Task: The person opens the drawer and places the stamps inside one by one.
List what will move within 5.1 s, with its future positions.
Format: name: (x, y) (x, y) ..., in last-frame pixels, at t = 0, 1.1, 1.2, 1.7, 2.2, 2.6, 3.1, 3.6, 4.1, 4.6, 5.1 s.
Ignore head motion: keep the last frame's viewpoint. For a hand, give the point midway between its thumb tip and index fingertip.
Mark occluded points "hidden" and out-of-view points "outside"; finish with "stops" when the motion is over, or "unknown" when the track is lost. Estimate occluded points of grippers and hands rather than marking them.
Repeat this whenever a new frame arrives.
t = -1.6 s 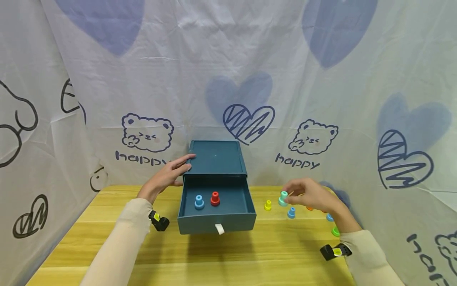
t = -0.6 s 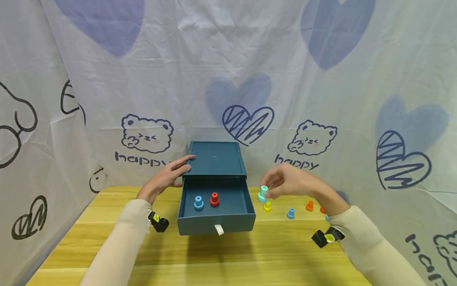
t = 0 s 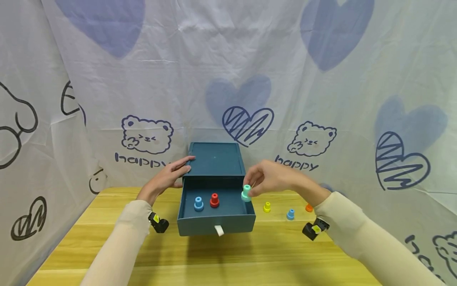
mint green stamp: (246, 193) (233, 199) (232, 200) (228, 209) stops
right hand: (245, 191) (232, 197) (231, 198) (227, 200) (228, 193) (229, 200) (235, 214) (230, 237) (218, 235) (216, 231) (215, 226)

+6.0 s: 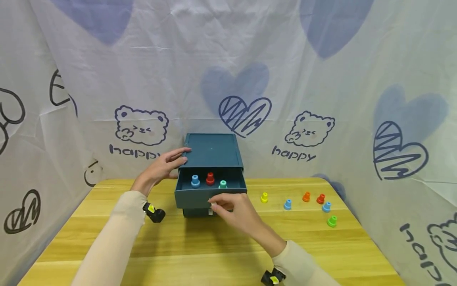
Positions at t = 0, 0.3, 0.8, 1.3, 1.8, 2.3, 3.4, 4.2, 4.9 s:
teal top drawer with white tab: (211, 191) (210, 186) (211, 178) stops
teal middle drawer with white tab: hidden (207, 196) (207, 196) (207, 196) (207, 196) (207, 196) (209, 195) (209, 202) (210, 207)
right hand: (210, 201) (209, 194) (209, 184) (209, 180) (209, 187) (211, 195) (209, 195) (210, 206) (210, 218)

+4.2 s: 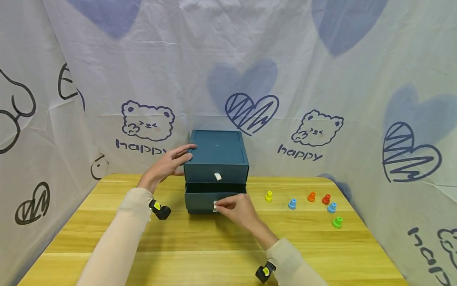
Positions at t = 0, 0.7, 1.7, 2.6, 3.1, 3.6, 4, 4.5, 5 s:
teal middle drawer with white tab: (216, 199) (216, 205) (215, 212) stops
right hand: (215, 203) (215, 216) (215, 229) (248, 204) (259, 198) (278, 194) (283, 195) (286, 197) (288, 200)

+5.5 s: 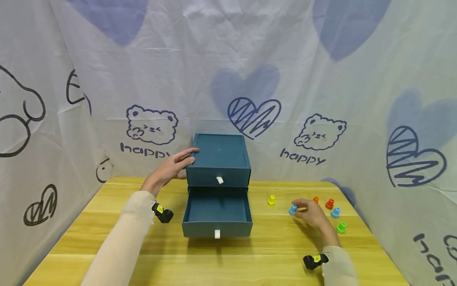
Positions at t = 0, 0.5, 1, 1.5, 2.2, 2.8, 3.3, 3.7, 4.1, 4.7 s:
light blue stamp: (293, 210) (292, 213) (289, 215) (284, 216) (275, 210) (268, 206) (261, 203) (252, 202) (240, 201) (225, 198)
right hand: (288, 206) (287, 209) (284, 214) (278, 213) (270, 208) (263, 205) (258, 202) (250, 200) (238, 199) (225, 197)

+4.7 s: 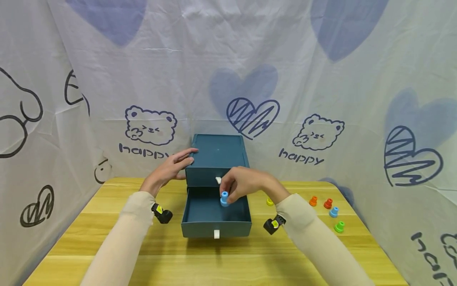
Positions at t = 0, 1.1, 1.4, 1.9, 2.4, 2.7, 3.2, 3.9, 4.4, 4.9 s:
light blue stamp: (224, 199) (203, 207) (202, 210) (202, 218) stops
right hand: (224, 197) (204, 205) (202, 208) (202, 205) (215, 198) (230, 194) (250, 187) (265, 190) (265, 193) (265, 196)

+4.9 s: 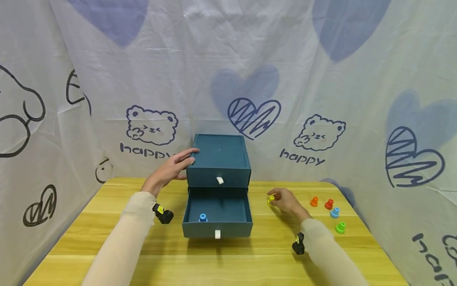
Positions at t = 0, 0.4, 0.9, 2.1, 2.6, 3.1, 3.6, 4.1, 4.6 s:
yellow stamp: (271, 199) (271, 201) (271, 203) (267, 203) (265, 202) (254, 199) (239, 200) (230, 201) (222, 201)
right hand: (266, 196) (267, 198) (267, 199) (262, 200) (261, 200) (250, 198) (236, 198) (228, 199) (220, 198)

